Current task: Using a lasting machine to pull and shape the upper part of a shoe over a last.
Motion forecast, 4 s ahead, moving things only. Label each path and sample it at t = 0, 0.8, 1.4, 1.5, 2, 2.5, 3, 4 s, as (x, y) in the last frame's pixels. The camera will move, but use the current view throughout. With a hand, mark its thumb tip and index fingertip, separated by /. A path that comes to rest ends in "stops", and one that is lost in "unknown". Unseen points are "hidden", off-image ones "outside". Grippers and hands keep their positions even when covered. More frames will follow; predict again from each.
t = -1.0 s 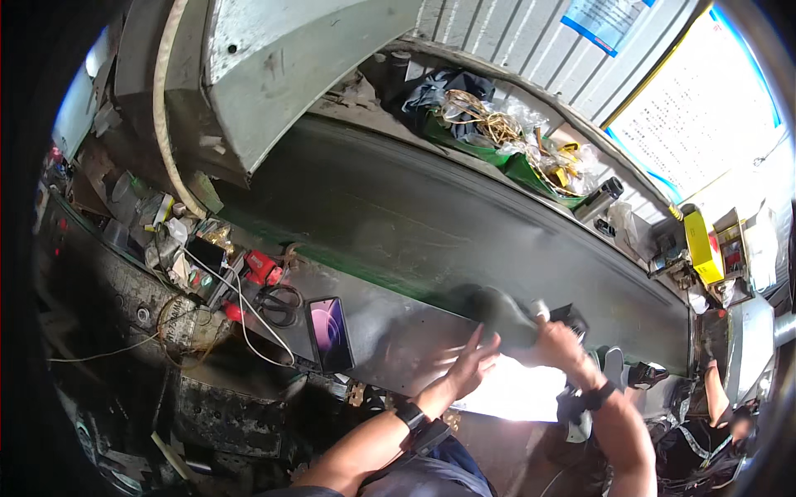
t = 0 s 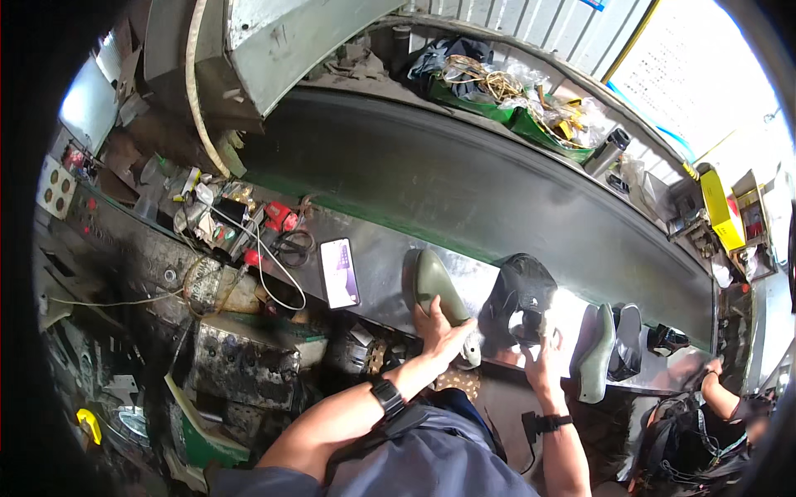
green shoe last: (440, 296) (446, 275) (446, 275) (446, 275) (457, 336) (452, 349) (457, 372) (193, 478)
glossy black shoe upper: (519, 301) (487, 318) (500, 278) (484, 306) (448, 304) (446, 320) (444, 331) (153, 462)
left hand: (470, 321)/(432, 292) (474, 292)/(483, 320) (471, 271)/(480, 296) (426, 248)/(461, 273) (431, 250)/(423, 249) (441, 280)/(418, 263) (435, 278)/(417, 274) (162, 476)/(166, 469)
right hand: (522, 352)/(543, 323) (475, 382)/(487, 364) (513, 341)/(516, 318) (495, 368)/(505, 350) (442, 376)/(471, 344) (441, 381)/(467, 344) (478, 350)/(475, 331) (170, 443)/(172, 445)

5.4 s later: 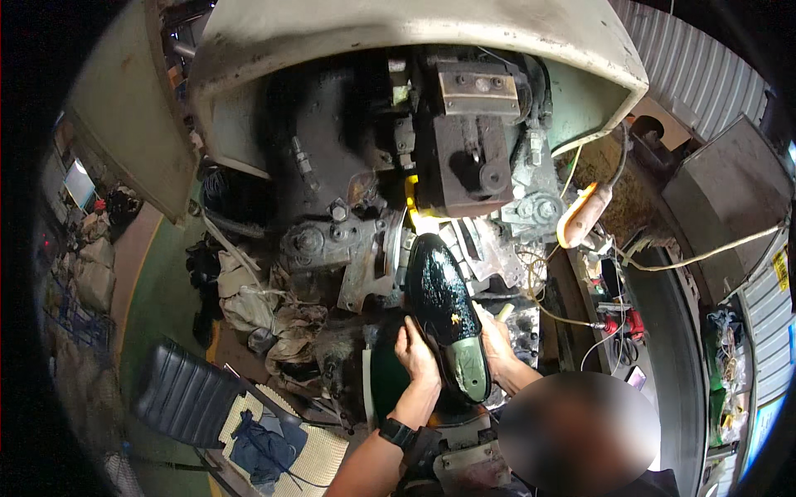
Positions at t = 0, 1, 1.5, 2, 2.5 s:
left hand: (404, 318)/(419, 322) (415, 326)/(429, 321) (331, 390)/(315, 383) (352, 422)/(343, 409) (410, 326)/(418, 325)
right hand: (474, 305)/(463, 306) (484, 327)/(467, 322) (569, 344)/(556, 350) (526, 334)/(510, 339) (485, 318)/(466, 307)

